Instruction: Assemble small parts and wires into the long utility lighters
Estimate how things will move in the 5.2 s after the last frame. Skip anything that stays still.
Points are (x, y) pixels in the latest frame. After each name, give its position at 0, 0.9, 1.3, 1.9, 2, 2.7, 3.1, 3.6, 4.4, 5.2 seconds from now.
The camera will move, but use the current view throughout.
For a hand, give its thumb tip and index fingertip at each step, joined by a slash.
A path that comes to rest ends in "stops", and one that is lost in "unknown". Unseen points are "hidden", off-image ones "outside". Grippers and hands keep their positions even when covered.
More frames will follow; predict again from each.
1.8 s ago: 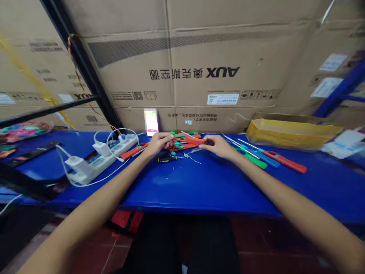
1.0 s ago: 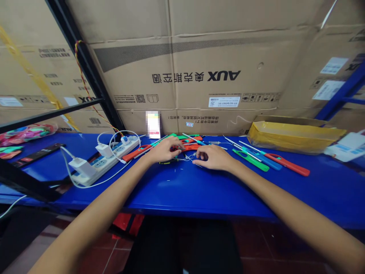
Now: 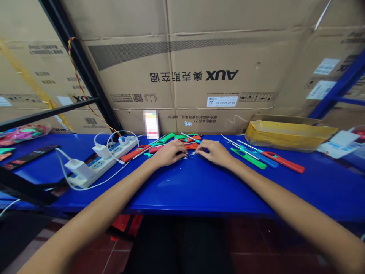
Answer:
small metallic lighter part: (195, 153) (199, 150) (199, 154) (199, 156) (198, 157) (204, 155) (203, 154) hidden hidden hidden
left hand: (186, 154)/(187, 156) (181, 147)/(183, 147) (180, 147)/(183, 147) (190, 156)/(190, 155) (192, 158)/(192, 158) (184, 153)/(183, 156) (185, 149)/(185, 151) (184, 147)/(184, 150) (180, 145)/(181, 147) (166, 136)/(168, 138)
right hand: (198, 151)/(196, 153) (198, 155)/(199, 152) (196, 157)/(199, 156) (194, 160)/(197, 153) (194, 159)/(196, 154) (198, 155)/(202, 157) (196, 154)/(202, 158) (198, 153)/(202, 160) (198, 157)/(200, 161) (198, 154)/(195, 150)

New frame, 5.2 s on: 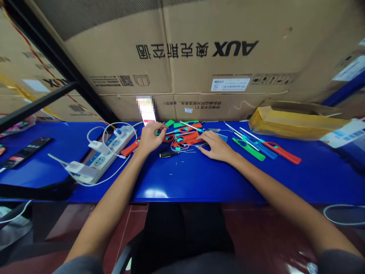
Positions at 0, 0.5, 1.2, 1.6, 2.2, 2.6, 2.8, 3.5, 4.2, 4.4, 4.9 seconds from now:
red long utility lighter: (171, 137) (170, 138) (159, 122) (175, 124) (183, 131) (181, 128) (181, 129) (173, 121) (177, 128) (179, 128) (171, 134)
left hand: (164, 130)/(167, 131) (164, 144)/(167, 140) (157, 134)/(157, 129) (178, 136)/(175, 136) (178, 142)/(174, 142) (179, 141)/(174, 141) (179, 144)/(171, 142) (175, 137)/(173, 136) (175, 143)/(174, 136) (174, 148)/(178, 136) (168, 145)/(175, 138)

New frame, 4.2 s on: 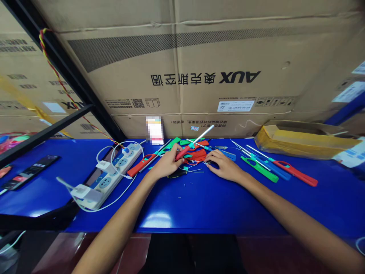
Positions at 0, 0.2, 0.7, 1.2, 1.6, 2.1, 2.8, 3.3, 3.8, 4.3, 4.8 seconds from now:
red long utility lighter: (189, 148) (192, 150) (184, 157) (185, 155) (184, 155) (182, 161) stops
left hand: (184, 160)/(183, 153) (183, 166)/(187, 154) (177, 163)/(184, 156) (177, 162)/(183, 155) (175, 160)/(181, 151) (179, 164)/(185, 162) (188, 179)/(189, 182) (188, 173)/(187, 176) (186, 170)/(186, 172) (186, 173)/(187, 176) (180, 166)/(180, 167)
right hand: (208, 164)/(204, 164) (208, 165)/(204, 164) (208, 165)/(203, 164) (208, 165)/(205, 164) (209, 164)/(205, 162) (200, 178)/(199, 177) (201, 176)/(198, 174) (202, 174)/(198, 172) (204, 170)/(200, 169) stops

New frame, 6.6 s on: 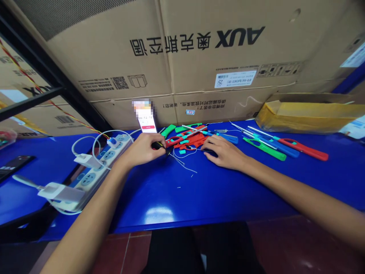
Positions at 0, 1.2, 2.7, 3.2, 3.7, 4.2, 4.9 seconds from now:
black and yellow screwdriver: (159, 145) (166, 145) (166, 150) (165, 146) (167, 146) (166, 143) (166, 141)
left hand: (162, 149)/(166, 150) (170, 147)/(173, 148) (170, 153)/(173, 156) (169, 149)/(172, 150) (171, 149)/(175, 150) (172, 145)/(175, 145) (173, 142)/(173, 144)
right hand: (205, 152)/(201, 152) (199, 160)/(195, 159) (200, 163)/(197, 164) (199, 164)/(195, 165) (199, 165)/(195, 167) (201, 158)/(199, 158) (203, 150)/(202, 151)

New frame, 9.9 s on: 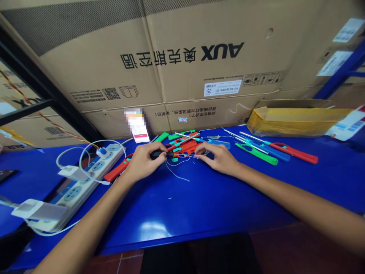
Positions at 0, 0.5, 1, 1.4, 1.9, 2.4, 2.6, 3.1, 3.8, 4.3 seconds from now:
small metallic lighter part: (196, 155) (196, 155) (196, 155) (197, 154) (197, 154) (198, 155) (198, 155) (200, 154) (205, 152) (205, 152)
left hand: (164, 153)/(167, 156) (165, 153)/(167, 155) (165, 153)/(167, 155) (169, 156)/(172, 153) (170, 154)/(173, 155) (173, 159)/(175, 156) (173, 159)/(176, 155) (173, 158)/(176, 155) (162, 148)/(162, 148) (164, 148)/(164, 150)
right hand: (197, 157)/(195, 156) (198, 156)/(195, 155) (198, 157)/(195, 156) (198, 156)/(196, 153) (199, 155)/(196, 154) (199, 155)/(196, 153) (200, 154)/(196, 152) (199, 155)/(196, 148) (208, 144)/(204, 141) (208, 142)/(205, 141)

